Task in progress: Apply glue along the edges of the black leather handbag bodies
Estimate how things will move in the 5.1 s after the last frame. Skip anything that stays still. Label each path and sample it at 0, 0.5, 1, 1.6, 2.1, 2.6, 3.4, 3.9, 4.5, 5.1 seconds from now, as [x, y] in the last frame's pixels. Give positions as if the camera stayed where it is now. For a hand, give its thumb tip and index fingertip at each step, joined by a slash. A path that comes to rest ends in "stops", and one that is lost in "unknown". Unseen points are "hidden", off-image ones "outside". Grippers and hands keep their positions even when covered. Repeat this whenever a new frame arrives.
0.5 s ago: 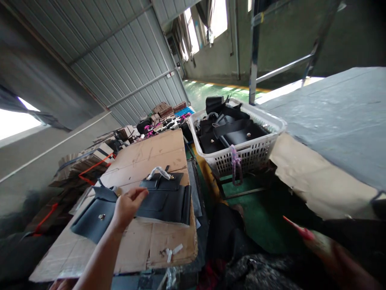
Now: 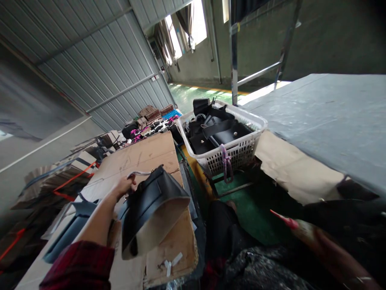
glue squeeze bottle with red nozzle: hidden [275, 216] [229, 187] [216, 177] [217, 182] [223, 186] [216, 191] [220, 205] [222, 193] [220, 195]
black leather handbag body: [153, 212] [171, 219] [168, 220] [169, 224] [168, 225] [168, 224] stops
left hand: [140, 177]/[135, 184] [140, 211]/[143, 210] [136, 214]/[142, 207] [133, 214]/[141, 209] [131, 215]/[140, 208] [133, 213]/[141, 208] stops

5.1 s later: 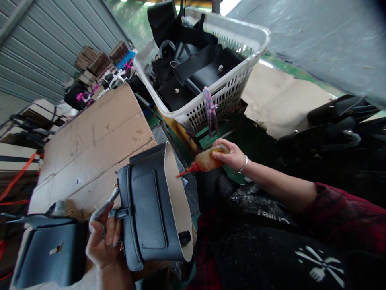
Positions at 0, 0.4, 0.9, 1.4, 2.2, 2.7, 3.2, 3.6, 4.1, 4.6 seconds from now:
glue squeeze bottle with red nozzle: [207, 160] [214, 173] [210, 162] [216, 180] [220, 181] [224, 188] [225, 191] [219, 185] [228, 197] [231, 186]
black leather handbag body: [152, 209] [153, 207] [153, 206] [152, 203] [154, 202] [153, 202] [155, 201] [153, 201] stops
right hand: [210, 154]/[215, 151] [217, 168]/[220, 164] [214, 157]/[219, 153] [220, 175]/[222, 170] [223, 177]/[229, 172] [227, 182]/[231, 177] [228, 184]/[233, 179] [222, 179]/[227, 175] [231, 192]/[236, 188] [234, 182]/[239, 178]

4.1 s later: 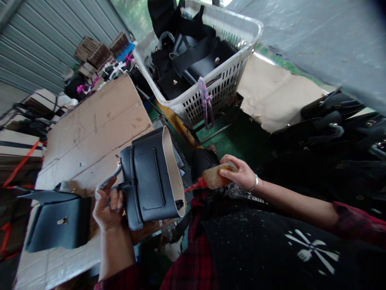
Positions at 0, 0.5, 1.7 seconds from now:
glue squeeze bottle with red nozzle: [215, 176] [219, 167] [214, 174]
right hand: [218, 171]/[223, 169] [221, 163]/[227, 160] [215, 169]/[222, 166]

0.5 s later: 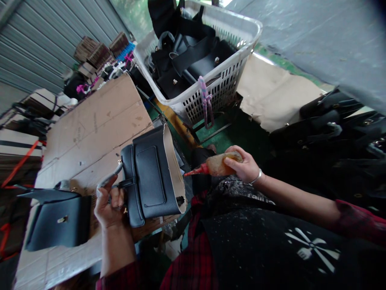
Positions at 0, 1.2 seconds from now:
glue squeeze bottle with red nozzle: [219, 165] [214, 172]
right hand: [221, 161]/[227, 158] [215, 167]/[221, 164]

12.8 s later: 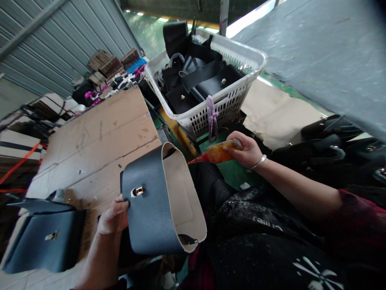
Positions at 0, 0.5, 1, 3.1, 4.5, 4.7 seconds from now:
glue squeeze bottle with red nozzle: [219, 152] [216, 149] [221, 164] [233, 196] [228, 167] [218, 160]
black leather handbag body: hidden [159, 203] hidden hidden [145, 185] [144, 185]
right hand: [221, 148]/[228, 146] [216, 145]/[224, 142] [222, 157]/[228, 154] [235, 188]/[238, 184] [232, 162]/[237, 159] [222, 154]/[227, 152]

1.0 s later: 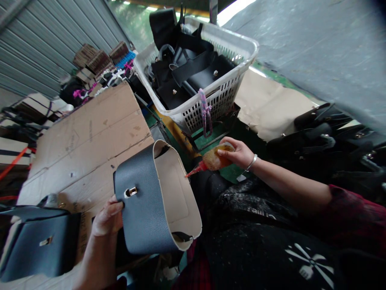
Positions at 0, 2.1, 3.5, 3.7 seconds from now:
glue squeeze bottle with red nozzle: [215, 159] [227, 190] [221, 162] [211, 156]
right hand: [215, 153]/[221, 149] [228, 182]/[232, 178] [225, 156]/[230, 153] [214, 150]/[220, 146]

